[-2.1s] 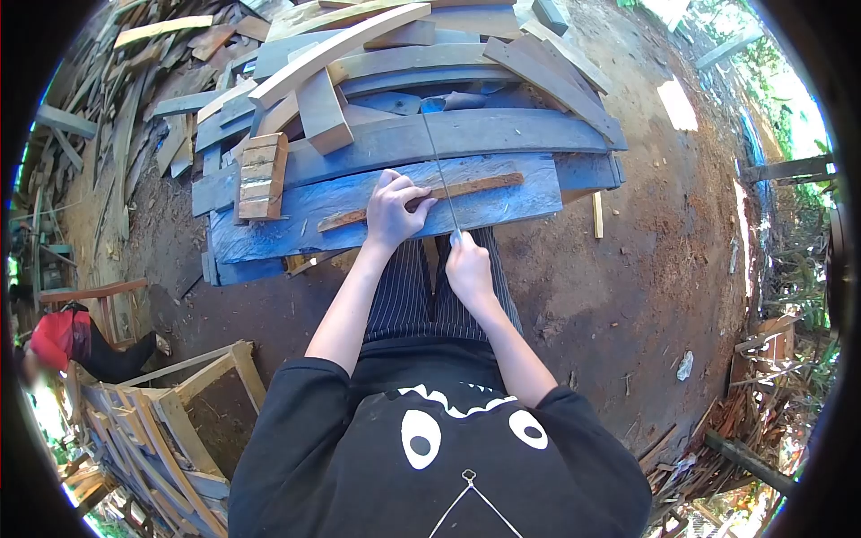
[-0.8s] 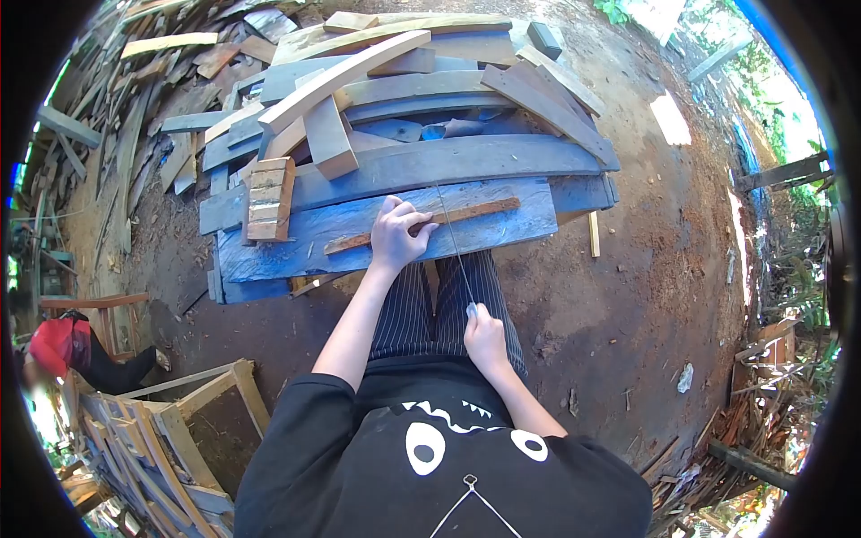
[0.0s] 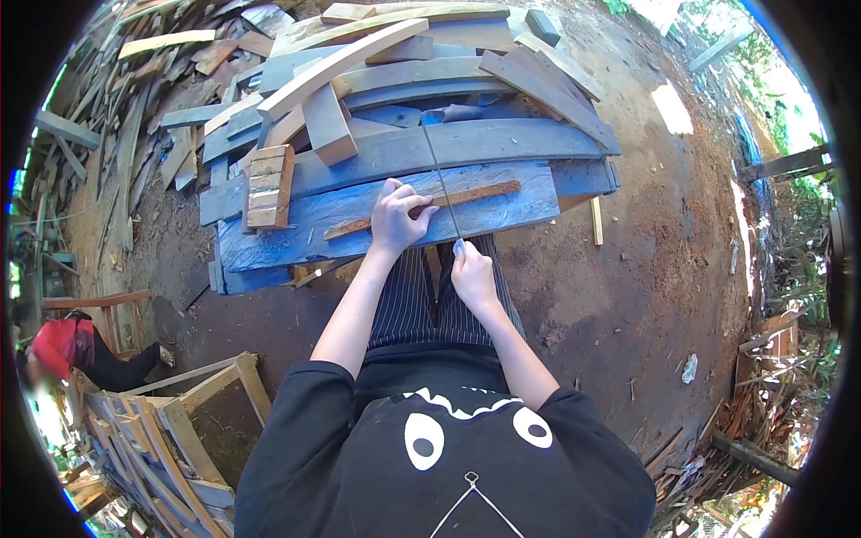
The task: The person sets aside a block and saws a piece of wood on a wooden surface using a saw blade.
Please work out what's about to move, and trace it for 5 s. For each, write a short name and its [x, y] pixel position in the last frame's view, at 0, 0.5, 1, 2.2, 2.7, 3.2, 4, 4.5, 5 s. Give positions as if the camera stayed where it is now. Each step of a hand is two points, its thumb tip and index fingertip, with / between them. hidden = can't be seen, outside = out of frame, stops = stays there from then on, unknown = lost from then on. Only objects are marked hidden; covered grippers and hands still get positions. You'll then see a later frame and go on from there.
hacksaw blade with wrapped grip: [443, 186] [442, 184] [488, 243] [463, 233] [451, 211] [453, 216] [441, 184] [445, 195] [455, 222]
right hand: [461, 252]/[461, 257] [460, 248]/[462, 252] [496, 320]/[496, 325] [483, 301]/[486, 309] [472, 275]/[474, 281] [471, 277]/[473, 283] [461, 249]/[462, 255] [466, 257]/[469, 265] [473, 285]/[475, 292]

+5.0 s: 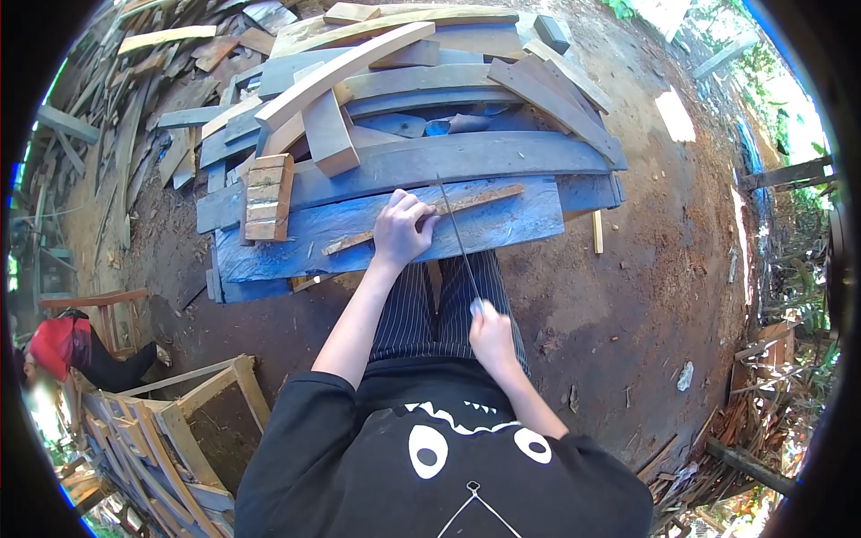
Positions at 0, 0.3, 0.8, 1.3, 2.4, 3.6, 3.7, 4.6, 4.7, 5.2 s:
hacksaw blade with wrapped grip: [459, 239] [453, 225] [452, 220] [453, 224] [457, 233] [444, 192] [448, 201] [443, 191] stops
right hand: [475, 304]/[477, 310] [470, 291]/[471, 296] [470, 286]/[470, 290] [470, 288]/[471, 294] [474, 298]/[474, 302] [461, 256]/[463, 263] [464, 271]/[466, 278] [462, 258]/[464, 265] stops

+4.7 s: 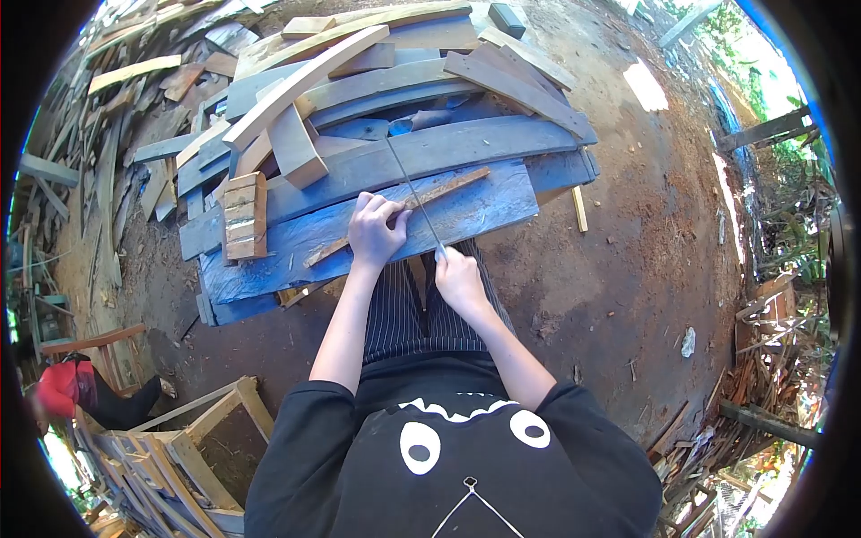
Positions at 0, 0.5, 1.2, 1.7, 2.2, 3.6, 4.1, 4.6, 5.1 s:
hacksaw blade with wrapped grip: [414, 192] [412, 189] [422, 197] [423, 198] [434, 228] [421, 203] [419, 196] stops
right hand: [441, 258]/[444, 264] [439, 252]/[443, 260] [443, 262]/[447, 269] [443, 264]/[446, 271] [460, 294]/[464, 299] [453, 266]/[454, 271] [448, 263]/[449, 268] [443, 250]/[445, 257] [446, 256]/[448, 265]

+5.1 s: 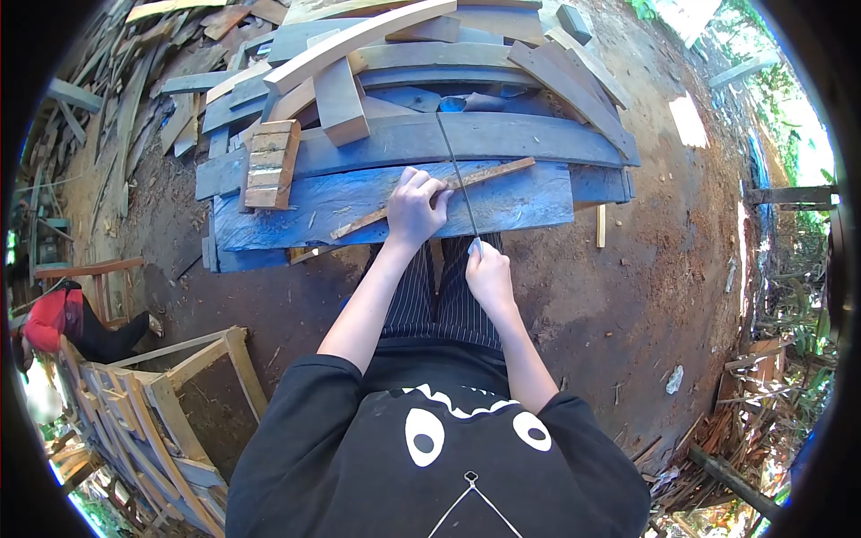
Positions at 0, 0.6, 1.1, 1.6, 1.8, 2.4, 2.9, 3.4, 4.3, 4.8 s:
hacksaw blade with wrapped grip: [457, 176] [457, 172] [457, 170] [459, 177] [466, 202] [473, 228] [470, 221] [472, 224] [468, 211] [468, 207]
right hand: [475, 246]/[475, 254] [476, 242]/[476, 249] [475, 239]/[475, 248] [473, 246]/[474, 256] [479, 269]/[479, 278] [485, 289]/[485, 299] [480, 286]/[478, 292] [484, 287]/[481, 294] [482, 279]/[479, 286] [481, 276]/[478, 284]

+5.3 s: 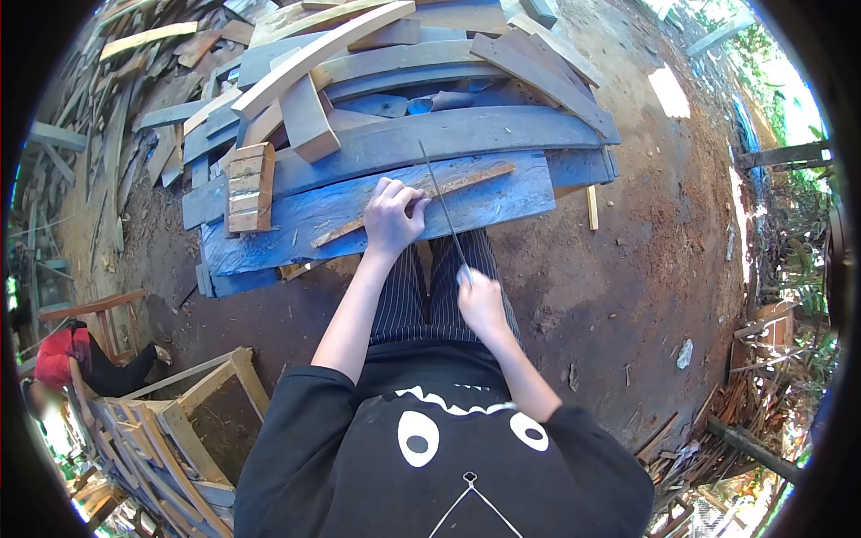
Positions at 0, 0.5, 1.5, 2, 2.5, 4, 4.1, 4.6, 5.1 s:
hacksaw blade with wrapped grip: [444, 206] [435, 187] [433, 176] [435, 180] [433, 178] [453, 227] [440, 193] [426, 164] [427, 165]
right hand: [464, 273]/[464, 282] [459, 257]/[459, 265] [455, 250]/[455, 258] [455, 250]/[455, 257] [456, 249]/[456, 256] [477, 292]/[479, 294] [468, 263]/[470, 268] [449, 221]/[454, 228] [450, 225]/[455, 232]

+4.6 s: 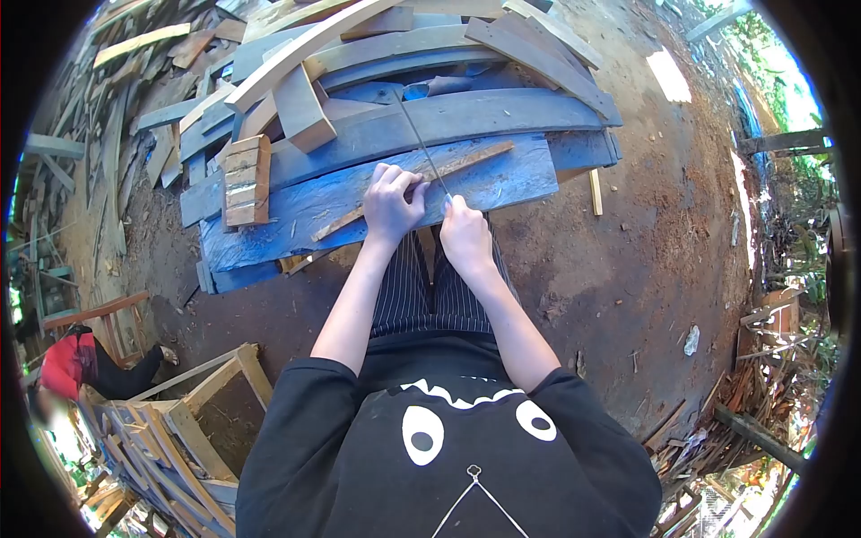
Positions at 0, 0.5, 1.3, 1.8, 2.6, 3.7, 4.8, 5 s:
thin brown wooden strip: [413, 186] [411, 187] [410, 186] [412, 188] [396, 195] [408, 193] [407, 173] [403, 155]
hacksaw blade with wrapped grip: [424, 149] [425, 150] [429, 158] [469, 237] [452, 204] [446, 208] [470, 203] [461, 176]
left hand: [423, 184]/[417, 182] [423, 184]/[417, 181] [423, 185]/[417, 184] [423, 187]/[417, 183] [420, 185]/[413, 175] [420, 192]/[413, 185] [416, 171]/[409, 163] [413, 153]/[407, 144]
right hand: [449, 206]/[455, 214] [450, 210]/[457, 217] [455, 223]/[462, 232] [495, 305]/[500, 313] [482, 276]/[487, 285] [473, 274]/[476, 280] [487, 273]/[487, 281] [485, 247]/[486, 256]

